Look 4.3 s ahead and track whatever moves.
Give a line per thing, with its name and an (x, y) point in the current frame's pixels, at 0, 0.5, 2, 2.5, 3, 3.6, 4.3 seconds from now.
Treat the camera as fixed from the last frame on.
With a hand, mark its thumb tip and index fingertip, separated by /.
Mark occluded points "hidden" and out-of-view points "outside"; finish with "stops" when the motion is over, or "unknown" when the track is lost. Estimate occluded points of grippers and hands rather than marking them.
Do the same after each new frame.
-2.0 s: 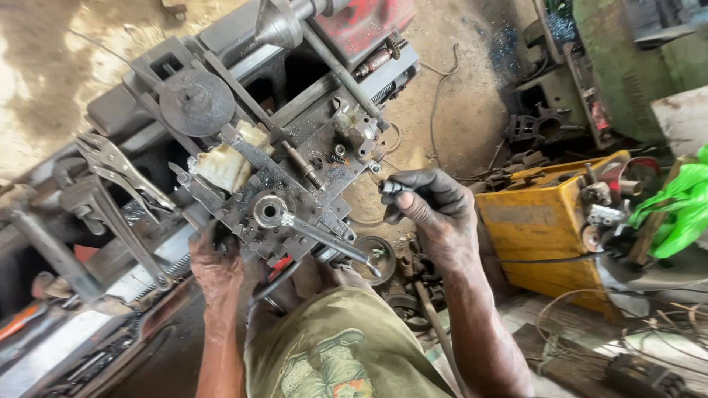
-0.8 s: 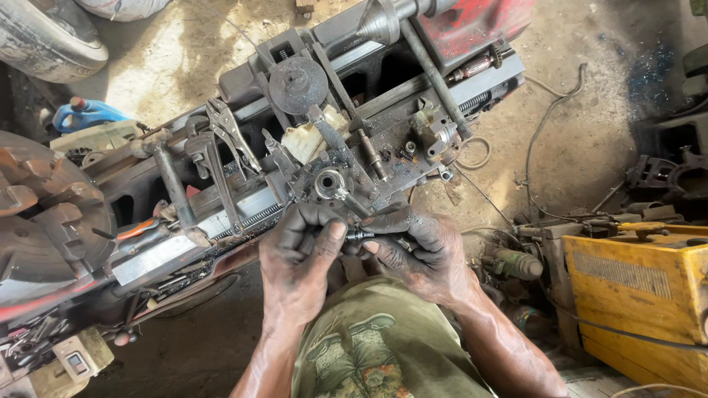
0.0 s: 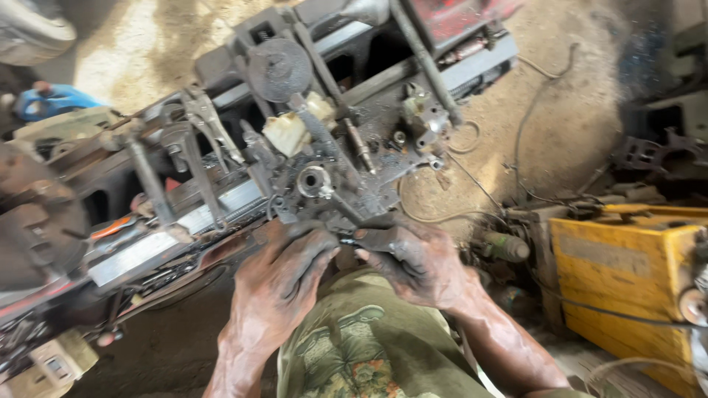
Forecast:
small metal piston with black seals: (346, 240) (344, 246) (304, 277) (284, 290) (277, 292) (276, 285) (271, 288)
green hydraulic cylinder body: (424, 117) (424, 117) (424, 117) (416, 107) (414, 117) (430, 112) (405, 120)
left hand: (329, 251)/(332, 246) (322, 265)/(329, 254) (291, 281)/(292, 269) (267, 295)/(292, 270) (262, 293)/(284, 280) (262, 289)/(284, 279) (256, 291)/(278, 279)
right hand: (362, 255)/(362, 240) (359, 262)/(357, 249) (412, 161)/(430, 141) (409, 122)/(427, 115) (410, 138)/(396, 122) (373, 144)/(384, 152) (426, 137)/(436, 113)

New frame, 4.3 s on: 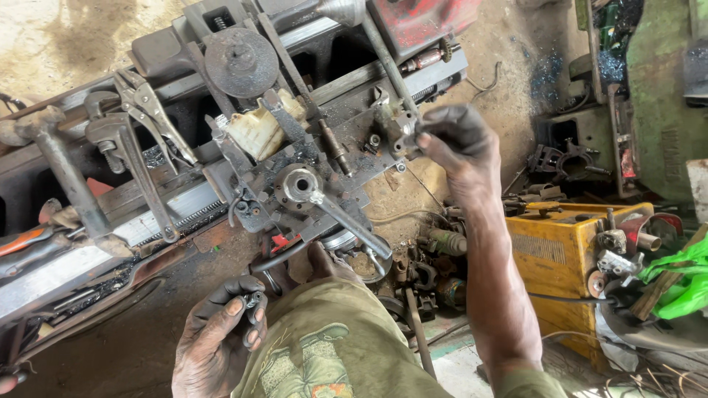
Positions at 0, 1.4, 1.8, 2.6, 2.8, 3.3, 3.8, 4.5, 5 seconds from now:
small metal piston with black seals: (251, 301) (257, 308) (320, 310) (424, 270) (408, 256) (426, 270) (292, 355) outside outside
green hydraulic cylinder body: (396, 124) (414, 133) (456, 237) (454, 288) (473, 276) (474, 282) (445, 301) (241, 368) outside
left hand: (236, 307)/(258, 291) (245, 313)/(268, 295) (323, 317)/(322, 301) (432, 282)/(409, 255) (406, 255)/(401, 239) (430, 286)/(404, 262) (257, 360)/(279, 330) outside outside
right hand: (417, 141)/(427, 119) (411, 135)/(418, 107) (461, 249)/(465, 208) (452, 310)/(469, 267) (503, 288)/(451, 226) (456, 307)/(471, 258) (421, 315)/(447, 280) outside/(219, 362) outside

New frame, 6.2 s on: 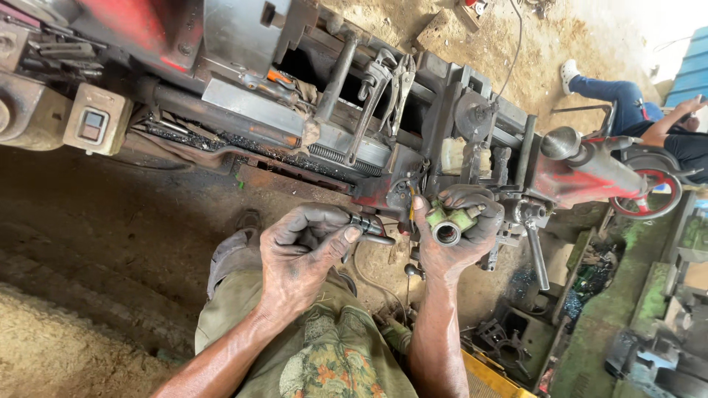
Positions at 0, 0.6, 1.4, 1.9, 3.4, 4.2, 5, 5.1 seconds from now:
small metal piston with black seals: (364, 223) (371, 229) (386, 229) (394, 237) hidden hidden hidden hidden
green hydraulic cylinder body: (448, 223) (430, 219) (418, 220) (410, 225) (398, 234) (404, 240) (500, 317) (509, 323)
left hand: (354, 229)/(343, 221) (369, 236)/(359, 234) (371, 232)/(370, 234) (384, 257)/(394, 248) (389, 276)/(394, 249) (394, 282)/(403, 251) (472, 332)/(493, 322) (488, 345)/(507, 329)
right hand: (417, 193)/(456, 209) (402, 188)/(440, 206) (385, 191)/(423, 205) (375, 207)/(410, 210) (371, 212)/(401, 218) (395, 221)/(396, 223) (490, 304)/(506, 307) (502, 310)/(516, 317)

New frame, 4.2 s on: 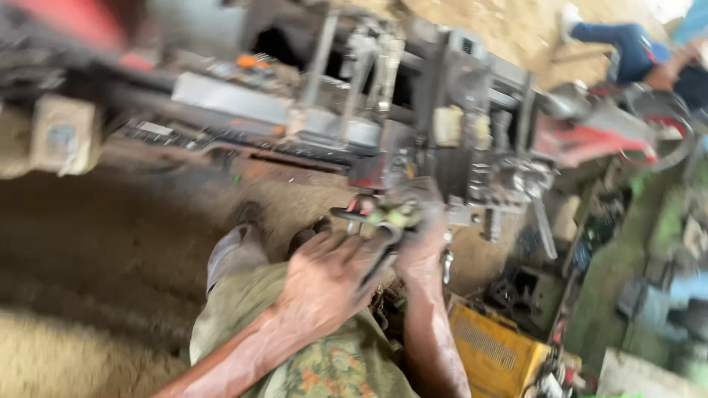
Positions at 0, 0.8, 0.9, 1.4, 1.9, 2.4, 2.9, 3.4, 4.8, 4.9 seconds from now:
green hydraulic cylinder body: (395, 219) (505, 279) (515, 282) (557, 285) (553, 280) (563, 274) (593, 305) (559, 304) (483, 289) (478, 289)
small black coil spring: hidden (506, 186) (506, 186) (506, 186) (506, 186) (523, 228) (549, 291) (522, 286) (445, 278) (444, 278)
left hand: (388, 266)/(392, 234) (478, 298)/(498, 285) (497, 307)/(513, 289) (592, 231)/(570, 214) (490, 179)/(490, 176) (548, 207)/(538, 203) (542, 293)/(547, 284) (517, 288)/(520, 279) (451, 252)/(442, 263) (455, 260)/(444, 257)
right hand: (383, 201)/(384, 203) (492, 269)/(510, 268) (506, 271)/(521, 275) (546, 269)/(560, 278) (545, 265)/(554, 273) (555, 260)/(561, 257) (587, 297)/(580, 291) (550, 294)/(540, 290) (459, 275)/(474, 270) (456, 279)/(472, 274)

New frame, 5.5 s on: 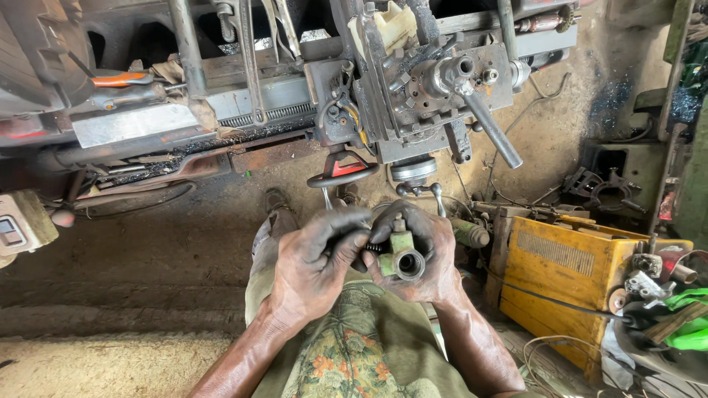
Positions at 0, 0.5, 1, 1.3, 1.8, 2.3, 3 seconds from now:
green hydraulic cylinder body: (404, 256) (411, 246) (455, 232) (488, 224) (557, 204) (590, 198) (578, 204)
metal hex end cap: (490, 75) (490, 75) (490, 75) (490, 75) (490, 75) (530, 109) (622, 187)
left hand: (359, 231)/(366, 208) (368, 248)/(364, 232) (464, 259)/(470, 242) (509, 242)/(520, 229) (548, 249)/(573, 211) (467, 94)/(470, 81) (626, 198)/(624, 189)
right hand: (363, 249)/(379, 242) (378, 239)/(393, 230) (441, 224)/(437, 220) (476, 219)/(477, 210) (545, 201)/(550, 194) (573, 188)/(589, 185) (566, 194)/(579, 200)

